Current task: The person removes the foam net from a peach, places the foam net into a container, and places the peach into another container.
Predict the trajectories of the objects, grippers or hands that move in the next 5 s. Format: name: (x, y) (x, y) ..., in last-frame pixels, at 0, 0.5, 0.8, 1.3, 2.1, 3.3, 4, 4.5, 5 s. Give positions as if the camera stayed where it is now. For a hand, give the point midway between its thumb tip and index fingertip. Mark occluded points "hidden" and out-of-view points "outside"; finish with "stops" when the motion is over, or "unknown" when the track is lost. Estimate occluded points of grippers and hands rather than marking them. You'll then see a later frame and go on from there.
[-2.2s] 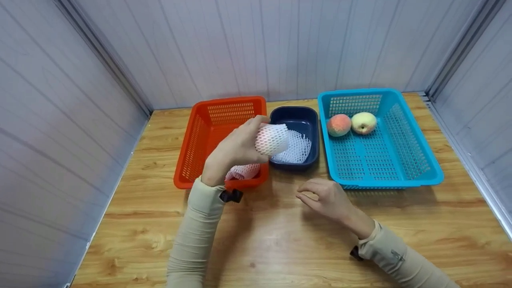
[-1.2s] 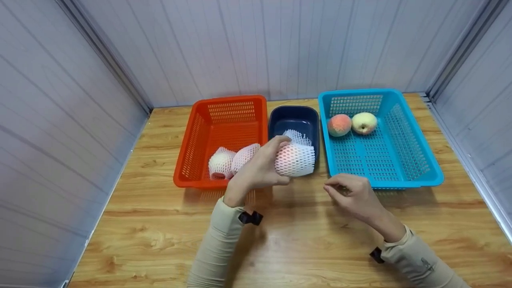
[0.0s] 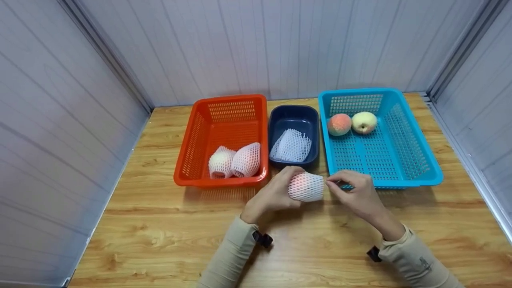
large pink peach: (302, 186) (298, 186) (298, 186) (299, 186) (301, 187) (298, 186) (299, 186) (298, 186) (294, 193)
left hand: (300, 186) (294, 186) (296, 186) (298, 183) (297, 182) (278, 186) (300, 183) (296, 186) (292, 191)
right hand: (324, 181) (321, 184) (320, 185) (320, 186) (323, 191) (322, 200) (317, 200) (317, 201) (323, 199)

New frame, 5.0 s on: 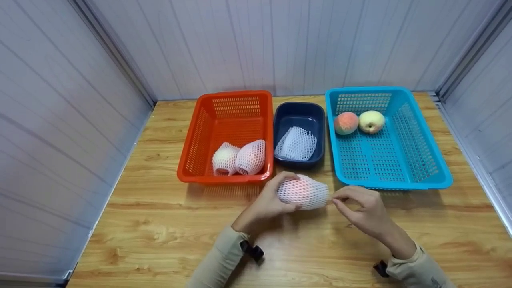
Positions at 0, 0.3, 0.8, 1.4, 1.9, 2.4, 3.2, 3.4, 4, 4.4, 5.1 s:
large pink peach: (299, 192) (297, 185) (291, 162) (297, 160) (299, 163) (301, 163) (307, 165) (314, 165) (349, 173) stops
white foam net: (304, 193) (303, 186) (296, 163) (303, 161) (304, 164) (305, 165) (308, 167) (307, 167) (307, 168) (305, 161) (300, 132)
left hand: (297, 191) (294, 184) (288, 162) (294, 158) (295, 161) (292, 155) (285, 154) (284, 156) (283, 157) (280, 155) (283, 140)
right hand: (329, 199) (335, 188) (323, 169) (319, 160) (305, 162) (307, 164) (312, 168) (320, 170) (351, 177) (353, 175) (356, 176)

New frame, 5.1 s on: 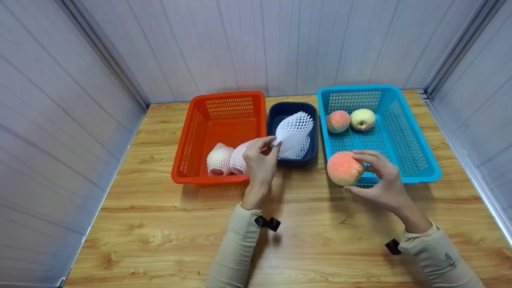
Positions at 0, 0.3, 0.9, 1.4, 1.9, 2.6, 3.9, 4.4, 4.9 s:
large pink peach: (345, 168) (344, 169) (344, 170) (344, 170) (341, 169) (341, 169) (357, 136) (362, 115) (369, 117)
white foam net: (293, 130) (293, 126) (296, 128) (292, 139) stops
left hand: (276, 138) (281, 136) (292, 133) (298, 150) (306, 156) (303, 159) (316, 159) (334, 175) (336, 180)
right hand: (348, 171) (346, 171) (345, 173) (346, 173) (343, 173) (343, 173) (359, 137) (360, 112) (366, 113)

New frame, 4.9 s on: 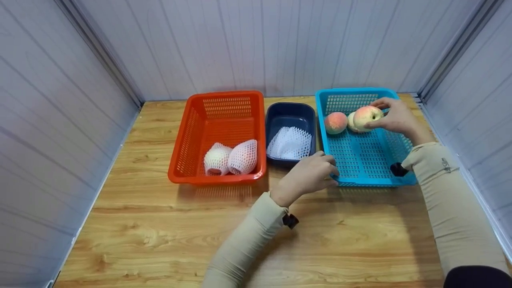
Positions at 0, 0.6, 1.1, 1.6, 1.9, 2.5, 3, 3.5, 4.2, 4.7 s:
large pink peach: (368, 118) (361, 130) (355, 133) (354, 135) (356, 137) (385, 148) stops
right hand: (364, 115) (357, 126) (350, 129) (350, 131) (350, 129) (357, 119) (360, 118) (353, 133) (349, 162) (342, 173)

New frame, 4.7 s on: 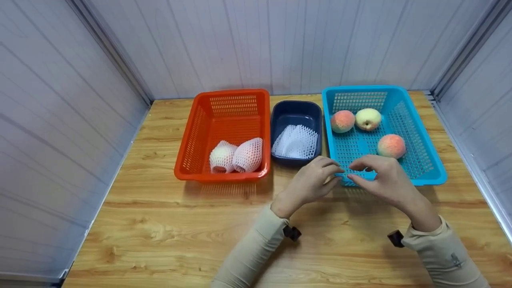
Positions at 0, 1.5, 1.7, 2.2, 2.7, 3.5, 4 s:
yellow peach in foam net: (222, 157) (222, 157) (222, 157) (222, 157) (226, 156) (230, 152) (228, 147)
left hand: (339, 174) (248, 133) (241, 131) (224, 138) (219, 144) (218, 152) (218, 149)
right hand: (346, 173) (260, 180) (256, 175) stops

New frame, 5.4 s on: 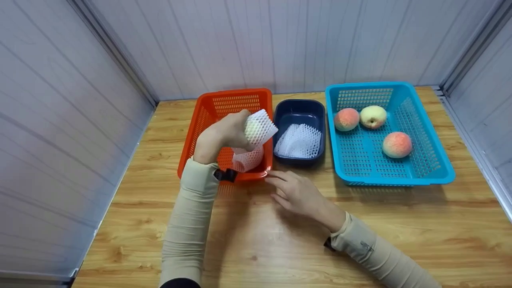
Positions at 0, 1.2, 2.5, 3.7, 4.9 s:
yellow peach in foam net: (257, 130) (304, 163) (308, 180) (307, 175) (299, 176)
left hand: (250, 135) (296, 165) (303, 178) (300, 173) (286, 175)
right hand: (266, 186) (295, 210) (294, 215) (299, 213) (316, 210)

